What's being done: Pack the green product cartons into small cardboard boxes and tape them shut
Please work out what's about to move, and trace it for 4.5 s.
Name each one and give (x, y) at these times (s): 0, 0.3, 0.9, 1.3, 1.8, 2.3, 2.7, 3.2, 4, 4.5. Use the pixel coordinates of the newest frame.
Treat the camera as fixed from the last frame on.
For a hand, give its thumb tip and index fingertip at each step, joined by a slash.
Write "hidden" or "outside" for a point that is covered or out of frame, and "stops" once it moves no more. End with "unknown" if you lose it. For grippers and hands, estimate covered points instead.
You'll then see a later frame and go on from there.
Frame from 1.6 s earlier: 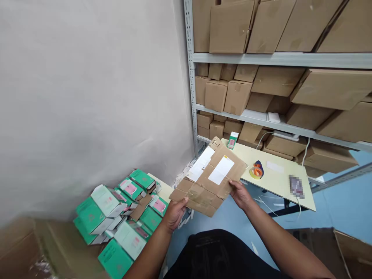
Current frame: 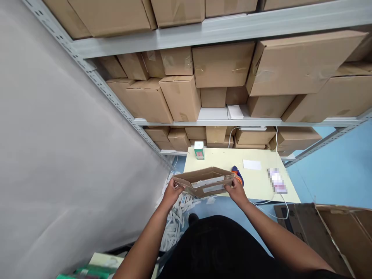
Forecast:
small brown cardboard box: (205, 182) (202, 173) (206, 174) (205, 174) (205, 176) (207, 177) (206, 176) (208, 175) (206, 176) (203, 179)
orange and blue tape dispenser: (238, 176) (238, 176) (238, 176) (238, 176) (238, 176) (238, 176) (238, 176) (237, 178) (224, 170) (210, 172)
left hand: (185, 185)/(181, 177) (187, 173)/(187, 162) (194, 169)/(193, 161) (193, 169)/(191, 160) (192, 167)/(193, 164) (195, 170)/(195, 166) (195, 171)/(194, 163) (199, 173)/(203, 173) (200, 163)/(203, 170) (198, 165)/(203, 167)
right hand: (225, 185)/(226, 179) (215, 182)/(218, 175) (221, 175)/(223, 174) (225, 181)/(219, 171) (221, 178)/(222, 172) (220, 179)/(223, 172) (219, 177)/(220, 170) (237, 179)/(240, 176) (228, 171)/(226, 159) (215, 173)/(211, 161)

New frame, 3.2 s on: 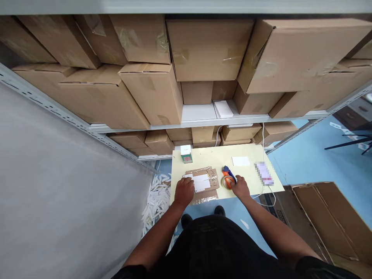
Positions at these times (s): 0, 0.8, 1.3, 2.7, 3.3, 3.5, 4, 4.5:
small brown cardboard box: (202, 184) (200, 188) (198, 191) stops
orange and blue tape dispenser: (229, 177) (216, 174) (202, 179) stops
left hand: (192, 185)/(196, 184) (191, 174)/(196, 180) (190, 176)/(194, 176) (192, 179)/(195, 179) (191, 180)/(194, 182) (189, 181)/(191, 184) (179, 186)/(181, 189) (185, 185)/(184, 184)
right hand: (231, 181)/(233, 177) (223, 178)/(220, 165) (210, 182)/(204, 170) (211, 183)/(206, 171) (211, 183)/(205, 172) (209, 184)/(203, 172) stops

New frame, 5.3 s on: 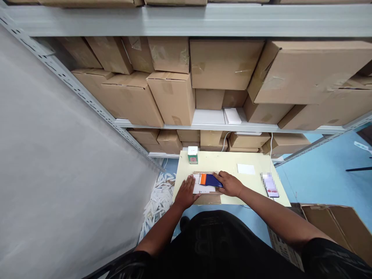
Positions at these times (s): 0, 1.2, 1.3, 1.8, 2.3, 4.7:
orange and blue tape dispenser: (210, 181) (235, 184) (238, 188) (242, 189) (239, 184) (240, 182)
left hand: (200, 194)/(196, 178) (201, 192)/(196, 176) (201, 192)/(196, 176) (201, 192)/(196, 176) (197, 188)/(192, 175) (209, 193)/(196, 180)
right hand: (219, 187)/(212, 173) (236, 185)/(232, 179) (236, 189)/(234, 184) (247, 192)/(246, 189) (242, 188)/(245, 186) (218, 193)/(227, 185)

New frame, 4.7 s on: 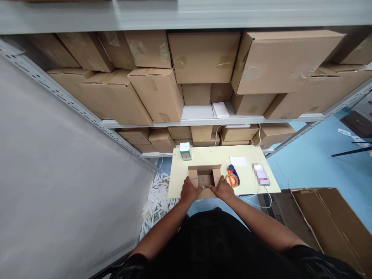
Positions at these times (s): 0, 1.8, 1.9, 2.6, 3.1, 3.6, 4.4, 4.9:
small brown cardboard box: (205, 181) (204, 180) (204, 179) (208, 178) (194, 206) outside outside outside
left hand: (202, 187)/(190, 176) (186, 174)/(184, 174) (186, 174)/(183, 173) (194, 180)/(192, 180) (180, 231)/(177, 228) outside unknown
right hand: (211, 186)/(220, 178) (220, 180)/(222, 180) (220, 180)/(223, 180) (222, 180)/(222, 181) (206, 194)/(207, 194) outside/(175, 270) outside outside

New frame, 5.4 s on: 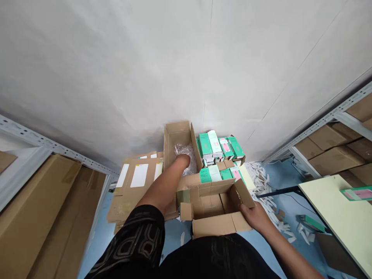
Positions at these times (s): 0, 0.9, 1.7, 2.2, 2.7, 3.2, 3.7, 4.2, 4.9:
small brown cardboard box: (215, 207) (210, 239) (216, 255) outside hidden outside outside outside outside
green product carton: (357, 194) (357, 194) (357, 194) (357, 194) (357, 194) (357, 194) (357, 194) (357, 194) (356, 181)
clear bubble wrap piece: hidden (186, 165) (225, 216) (284, 239) outside outside outside outside outside
right hand: (241, 205)/(241, 210) (239, 207)/(239, 210) (242, 215)/(240, 217) (282, 230)/(278, 232) outside/(367, 271) outside outside unknown

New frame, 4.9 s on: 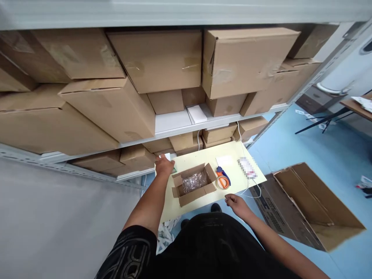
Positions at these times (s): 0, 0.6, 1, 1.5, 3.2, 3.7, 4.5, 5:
small brown cardboard box: (195, 184) (195, 184) (195, 184) (195, 184) (200, 196) outside hidden hidden
green product carton: (169, 162) (194, 176) (201, 186) (198, 183) (192, 188) (171, 246) outside outside
clear bubble wrap piece: (194, 182) (194, 182) (194, 182) (194, 182) (199, 196) outside hidden hidden
left hand: (172, 161)/(165, 158) (176, 183)/(170, 184) (188, 193)/(183, 192) (186, 193)/(180, 185) (184, 206)/(183, 208) outside unknown
right hand: (225, 198)/(223, 198) (212, 180)/(209, 175) unknown

